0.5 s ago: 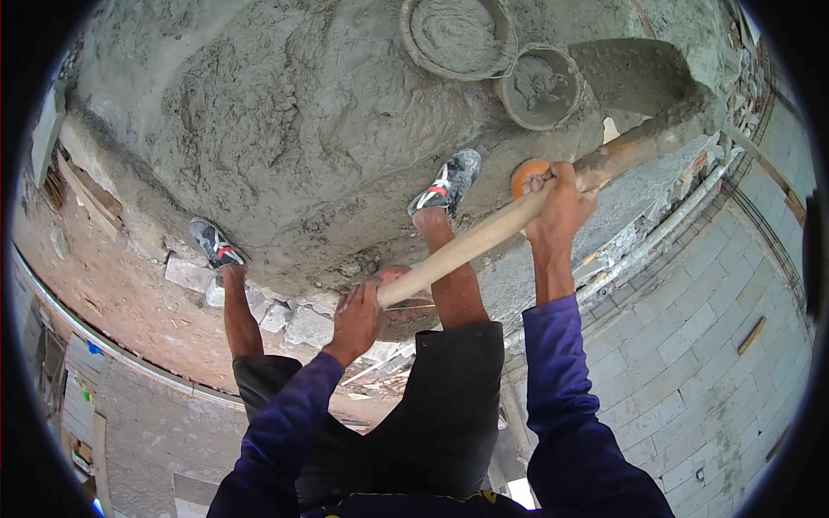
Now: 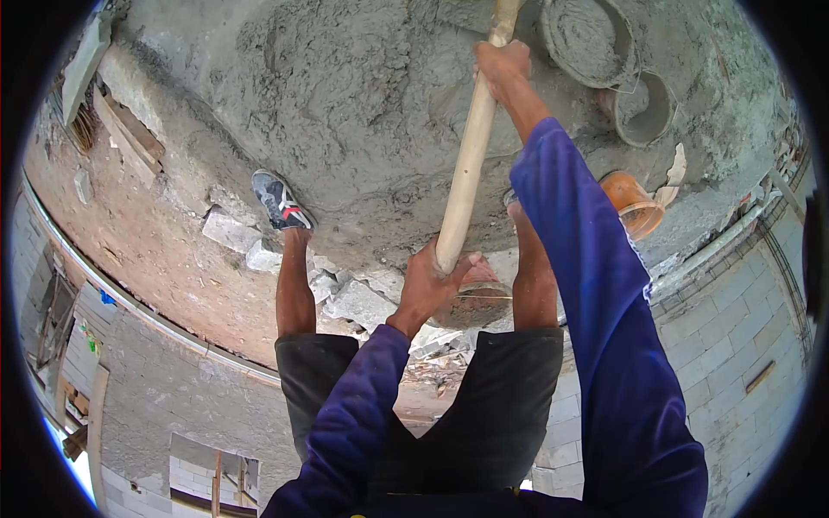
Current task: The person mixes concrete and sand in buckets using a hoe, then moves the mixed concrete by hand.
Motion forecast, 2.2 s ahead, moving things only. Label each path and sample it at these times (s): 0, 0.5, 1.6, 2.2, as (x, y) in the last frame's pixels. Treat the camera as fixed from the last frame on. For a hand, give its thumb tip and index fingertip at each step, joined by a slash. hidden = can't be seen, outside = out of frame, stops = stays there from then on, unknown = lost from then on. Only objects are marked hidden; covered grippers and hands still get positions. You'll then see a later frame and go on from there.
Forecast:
hoe with wooden handle: (482, 114) (414, 211) (646, 169) (586, 181)
left hand: (476, 261)/(455, 256) (419, 372)/(379, 334) (500, 234)/(493, 204) (452, 431)/(443, 422)
right hand: (480, 53)/(491, 55) (408, 164)/(411, 166) (655, 147)/(658, 152) (590, 201)/(593, 175)

